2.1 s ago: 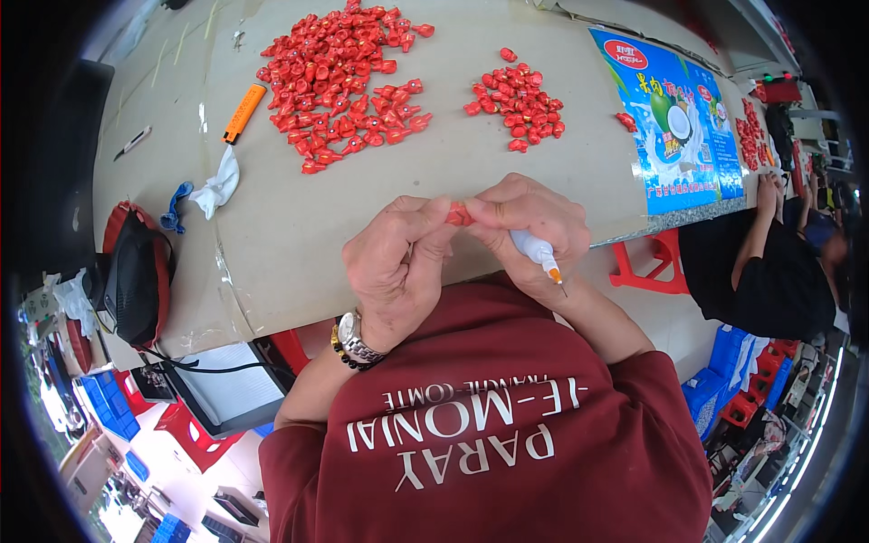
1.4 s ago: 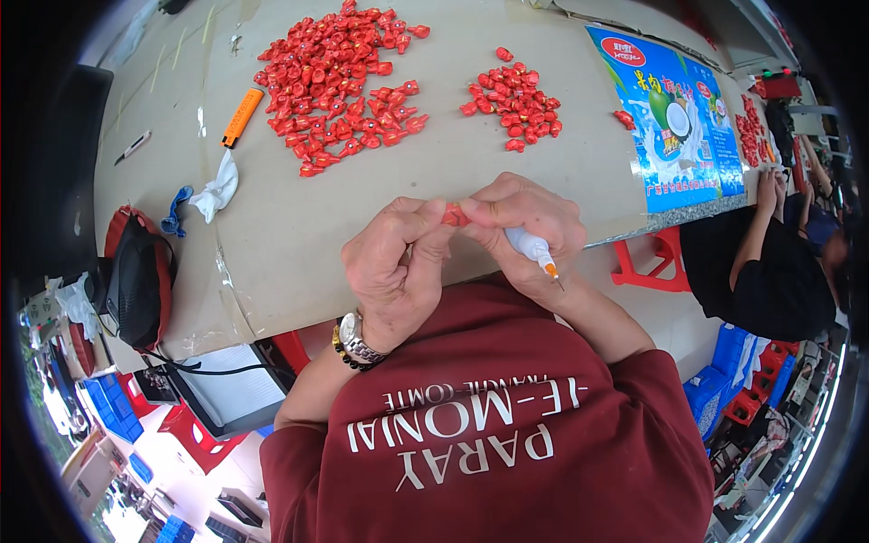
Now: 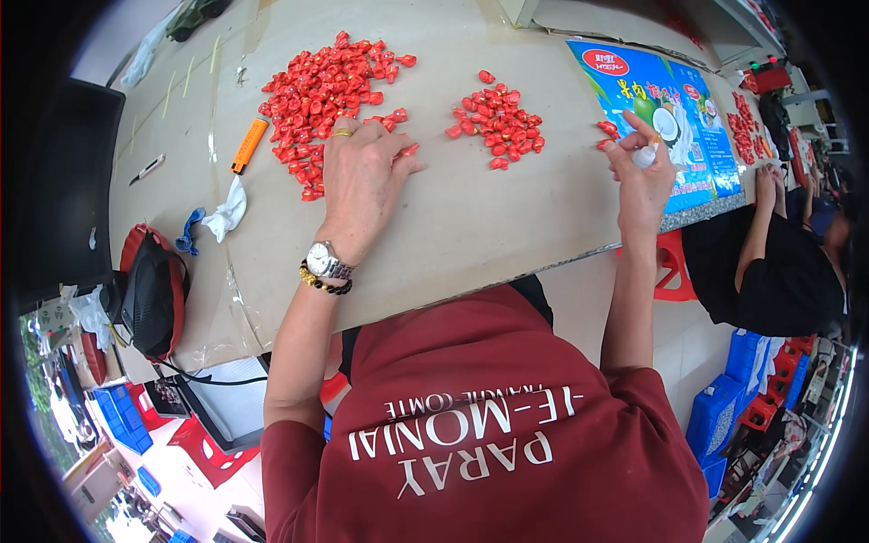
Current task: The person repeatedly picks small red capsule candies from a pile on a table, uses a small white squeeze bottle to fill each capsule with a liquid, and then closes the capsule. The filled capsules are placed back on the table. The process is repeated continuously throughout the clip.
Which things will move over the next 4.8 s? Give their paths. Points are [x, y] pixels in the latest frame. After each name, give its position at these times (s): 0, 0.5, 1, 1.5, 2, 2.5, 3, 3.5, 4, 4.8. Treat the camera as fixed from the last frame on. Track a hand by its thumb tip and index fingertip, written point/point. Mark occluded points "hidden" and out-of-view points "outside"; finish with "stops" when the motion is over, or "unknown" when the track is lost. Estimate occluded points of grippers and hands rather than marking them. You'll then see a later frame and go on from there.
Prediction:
small white squeeze bottle: [645, 155] [543, 169] [521, 189] [505, 222] [483, 231] [481, 231] [489, 230] [483, 227] [489, 228] [492, 233]
pointed red capsule half: [407, 151] [412, 180] [412, 213] [418, 215] [420, 220] [420, 222] [421, 213] [423, 214] [417, 209] [409, 212]
left hand: [412, 163]/[402, 142] [396, 167]/[410, 155] [375, 193]/[410, 210] [386, 194]/[414, 216] [389, 201]/[415, 222] [390, 203]/[417, 225] [387, 205]/[418, 213] [390, 206]/[422, 214] [388, 205]/[418, 204] [393, 218]/[405, 201]
right hand: [608, 148]/[623, 120] [529, 185]/[534, 148] [519, 205]/[535, 172] [502, 241]/[519, 211] [480, 257]/[499, 232] [483, 251]/[494, 231] [489, 250]/[507, 234] [484, 249]/[500, 230] [487, 250]/[505, 235] [493, 251]/[509, 238]

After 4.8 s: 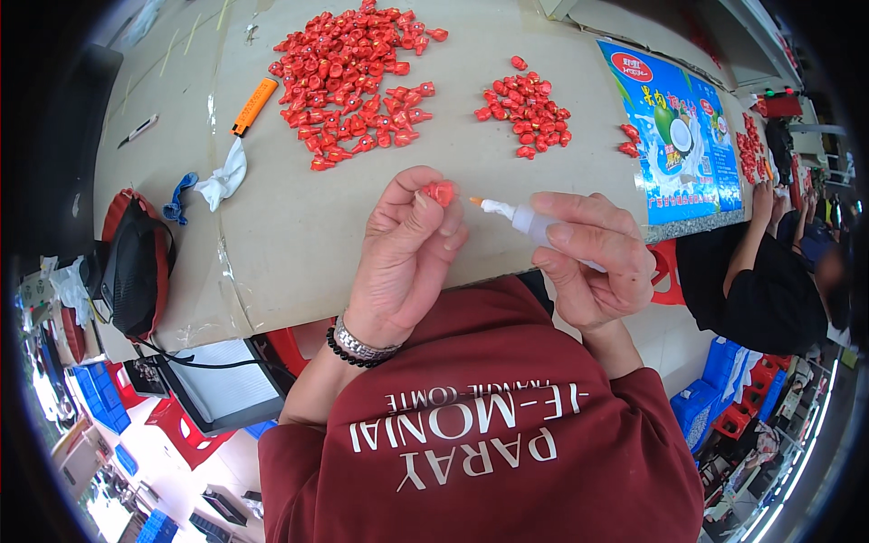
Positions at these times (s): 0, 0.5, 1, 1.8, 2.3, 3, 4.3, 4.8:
small white squeeze bottle: [536, 225] [534, 225] [542, 216] [532, 214] [593, 168] [484, 113] [546, 195] [529, 263]
pointed red capsule half: [440, 193] [438, 195] [434, 193] [432, 194] [427, 190] [410, 191] [438, 194] [447, 204]
rounded red capsule cap: [483, 114] [483, 114] [483, 114] [483, 114] [483, 114] hidden [467, 177] [460, 201]
left hand: [424, 197]/[434, 180] [426, 202]/[430, 180] [420, 200]/[427, 181] [418, 198]/[424, 180] [408, 191]/[421, 180] [382, 199]/[411, 184] [408, 187]/[428, 203] [420, 191]/[427, 213]
right hand: [532, 243]/[558, 233] [532, 245]/[560, 229] [538, 236]/[573, 211] [524, 232]/[552, 206] [579, 187]/[603, 139] [494, 115]/[487, 103] [484, 191]/[484, 179] [483, 220]/[488, 213]

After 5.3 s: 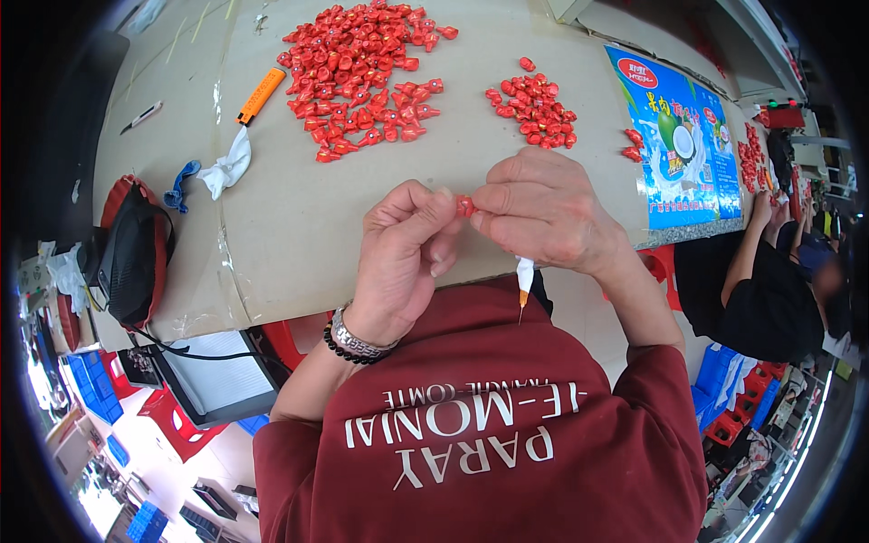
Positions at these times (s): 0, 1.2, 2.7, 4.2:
small white squeeze bottle: [525, 271] [546, 234] [631, 181] [584, 163]
pointed red capsule half: [460, 205] [467, 210] [562, 159] hidden
rounded red capsule cap: [470, 206] [477, 214] [576, 157] hidden
pointed red capsule half: [426, 111] [426, 111] [426, 111] [441, 142]
left hand: [438, 191]/[436, 211] [455, 210]/[461, 213] [489, 196]/[473, 177] [423, 138]/[453, 129]
right hand: [494, 229]/[512, 223] [483, 224]/[493, 213] [586, 168]/[587, 161] [564, 171]/[579, 139]

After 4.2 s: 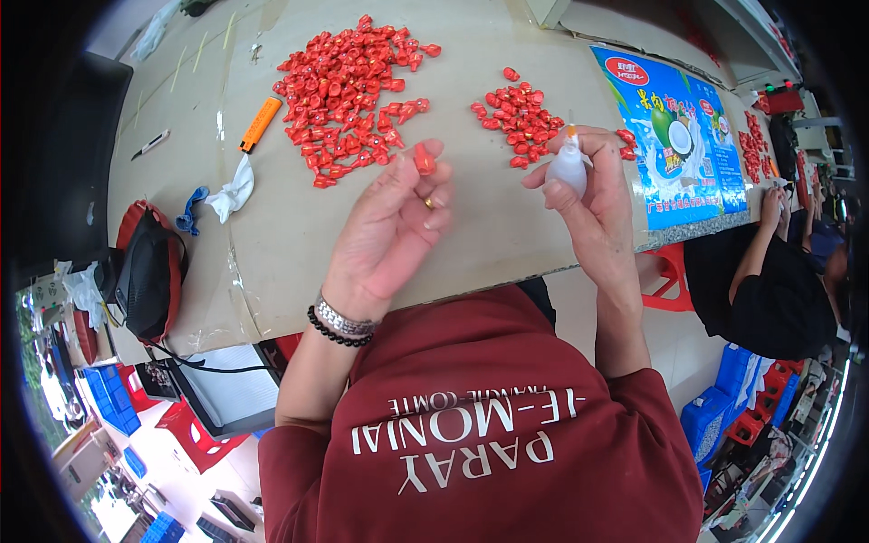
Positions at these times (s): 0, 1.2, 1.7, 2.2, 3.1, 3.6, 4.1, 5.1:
small white squeeze bottle: [568, 168] [511, 221] [510, 222] [522, 227] [518, 230] [518, 231] [512, 232] [525, 91]
pointed red capsule half: [424, 160] [440, 207] [443, 210] [444, 205] [440, 207] [437, 208] [431, 209] [413, 206]
left hand: [407, 158]/[436, 147] [410, 192]/[441, 207] [411, 194]/[443, 211] [421, 202]/[442, 203] [417, 209]/[427, 195] [424, 217]/[419, 194] [428, 218]/[409, 202] [400, 217]/[401, 192]
right hand: [548, 178]/[560, 145] [511, 249]/[530, 222] [509, 249]/[528, 224] [518, 260]/[541, 233] [516, 262]/[540, 235] [513, 261]/[537, 235] [510, 267]/[530, 238] [504, 111]/[510, 97]

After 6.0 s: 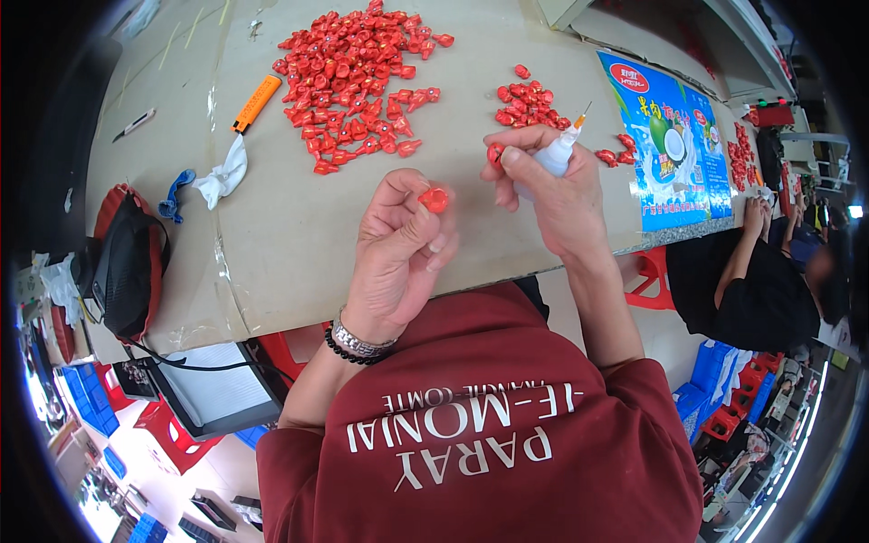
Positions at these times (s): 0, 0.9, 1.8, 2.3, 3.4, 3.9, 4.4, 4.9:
small white squeeze bottle: [554, 156] [551, 201] [534, 224] [536, 230] [542, 234] [545, 185] [537, 186] [541, 205]
pointed red capsule half: [434, 200] [447, 195] [449, 198] [454, 205] [469, 216] [470, 205] [465, 206] [470, 214]
rounded red capsule cap: [496, 153] [482, 188] [465, 198] [466, 206] [481, 217] [485, 201] [478, 203] [484, 210]
left hand: [423, 209]/[422, 186] [426, 194]/[444, 190] [437, 203]/[432, 195] [446, 212]/[442, 207] [463, 221]/[459, 215] [466, 219]/[458, 206] [458, 215]/[452, 210] [452, 202]/[455, 220]
right hand: [506, 150]/[493, 142] [492, 189]/[495, 182] [472, 208]/[483, 195] [472, 219]/[480, 204] [481, 228]/[491, 218] [494, 191]/[496, 199] [489, 194]/[494, 206] [485, 214]/[492, 198]

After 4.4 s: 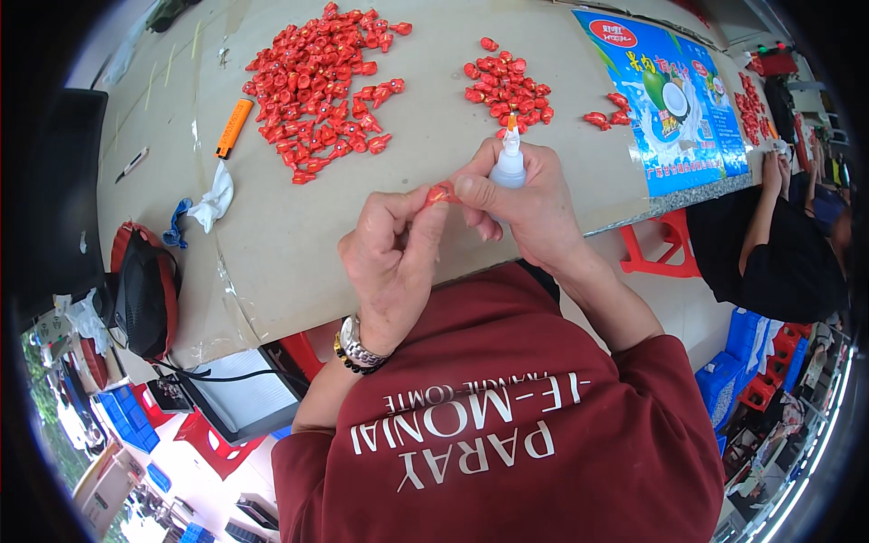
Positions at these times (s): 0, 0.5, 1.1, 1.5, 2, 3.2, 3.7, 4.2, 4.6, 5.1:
small white squeeze bottle: [509, 163] [516, 183] [515, 203] [510, 203] [508, 203] [631, 131] [592, 142] [542, 150] [554, 179] [517, 198]
pointed red capsule half: [436, 195] [441, 203] [444, 208] [443, 207] [445, 207] [590, 118] hidden hidden hidden hidden
rounded red capsule cap: [447, 190] [451, 198] [453, 201] [451, 200] [451, 200] [598, 119] hidden hidden hidden hidden
pointed red capsule half: [379, 143] [379, 143] [379, 143] [379, 143] [379, 143] [378, 142] [409, 145] [429, 183] stops
left hand: [430, 205]/[425, 200] [416, 194]/[428, 212] [423, 199]/[434, 216] [422, 196]/[438, 215] [425, 197]/[435, 214] [387, 154]/[367, 143] [396, 141]/[408, 137] [396, 169]/[427, 166] [394, 174]/[432, 172] [398, 178]/[438, 172]
right hand: [457, 180]/[466, 191] [458, 201]/[462, 183] [454, 206]/[469, 195] [455, 204]/[467, 194] [452, 204]/[466, 193] [607, 126]/[611, 120] [570, 153]/[577, 108] [528, 174]/[543, 129] [539, 193]/[560, 158] [504, 218]/[525, 188]

